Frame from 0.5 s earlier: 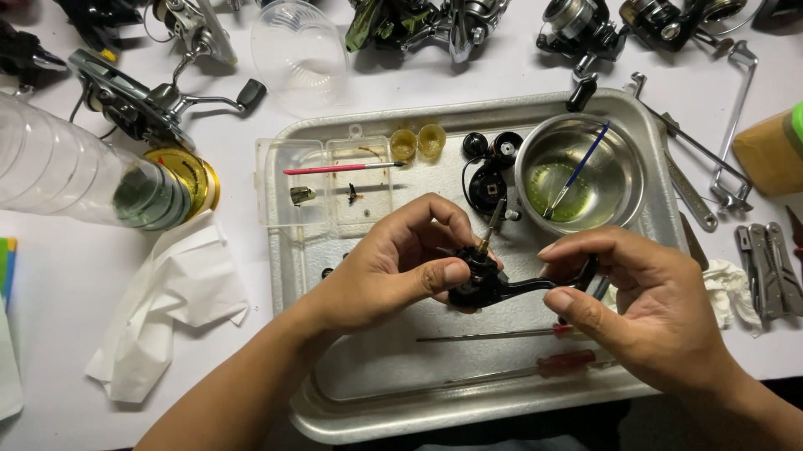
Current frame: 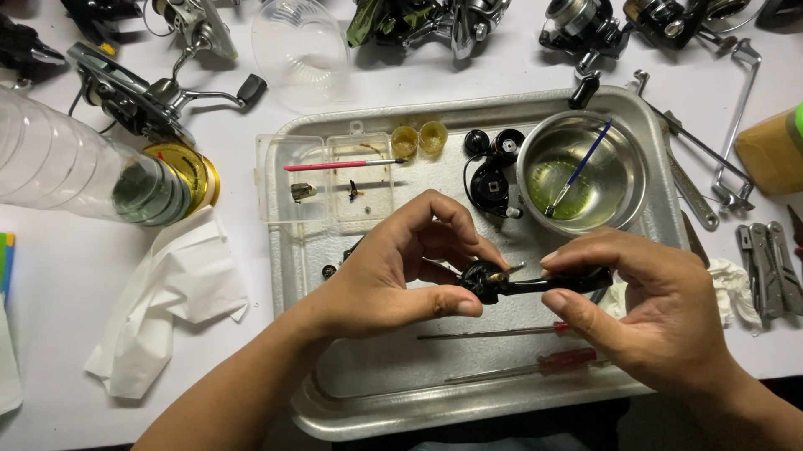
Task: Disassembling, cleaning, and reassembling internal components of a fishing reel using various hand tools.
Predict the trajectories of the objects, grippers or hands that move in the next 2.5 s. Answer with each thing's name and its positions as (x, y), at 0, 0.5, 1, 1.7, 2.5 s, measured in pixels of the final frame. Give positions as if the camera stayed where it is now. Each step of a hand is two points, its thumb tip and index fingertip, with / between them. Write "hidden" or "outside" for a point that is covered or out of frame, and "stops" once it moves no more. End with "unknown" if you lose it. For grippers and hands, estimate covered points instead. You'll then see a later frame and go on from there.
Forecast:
black fishing reel body with brass shaft: (482, 281) (483, 287) (485, 295) stops
small black ring-shaped reel part: hidden hidden hidden (536, 298) (606, 273)
left hand: (480, 309)/(463, 247) (483, 321)/(465, 256) (487, 329)/(470, 255) (490, 334)/(475, 256) (491, 327)/(474, 253)
right hand: (548, 298)/(550, 267) (535, 299)/(544, 271) (507, 309)/(516, 277) (535, 306)/(537, 290) (601, 285)/(617, 268)

